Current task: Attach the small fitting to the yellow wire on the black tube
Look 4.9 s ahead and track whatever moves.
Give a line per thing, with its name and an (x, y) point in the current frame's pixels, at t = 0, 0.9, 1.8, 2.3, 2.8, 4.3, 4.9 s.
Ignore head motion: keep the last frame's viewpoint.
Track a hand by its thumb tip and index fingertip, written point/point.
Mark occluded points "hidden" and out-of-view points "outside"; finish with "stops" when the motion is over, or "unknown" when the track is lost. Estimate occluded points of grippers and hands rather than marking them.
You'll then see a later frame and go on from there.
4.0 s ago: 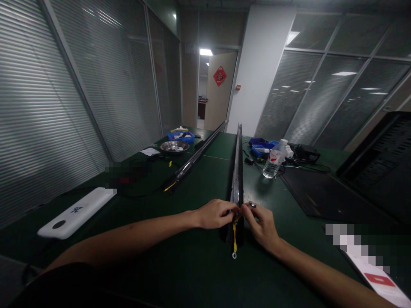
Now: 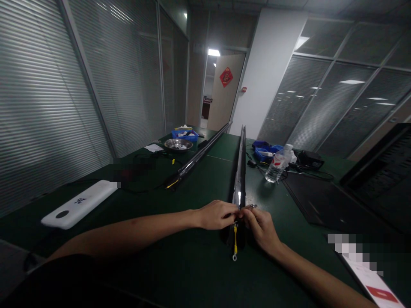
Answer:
small metal fitting: (253, 206) (255, 207) (253, 205) (254, 207) (257, 207) (259, 211) (259, 212)
right hand: (245, 211)/(240, 220) (246, 210)/(241, 219) (245, 210)/(243, 222) (245, 211)/(242, 222) (246, 210)/(247, 223) stops

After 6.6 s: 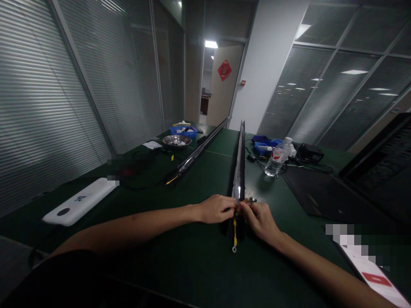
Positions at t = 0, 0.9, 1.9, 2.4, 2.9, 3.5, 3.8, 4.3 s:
right hand: (241, 204)/(244, 218) (240, 204)/(238, 214) (239, 204)/(240, 215) (239, 204)/(240, 216) (240, 205)/(245, 219) (246, 204)/(243, 215) (244, 204)/(241, 213) (241, 203)/(237, 208)

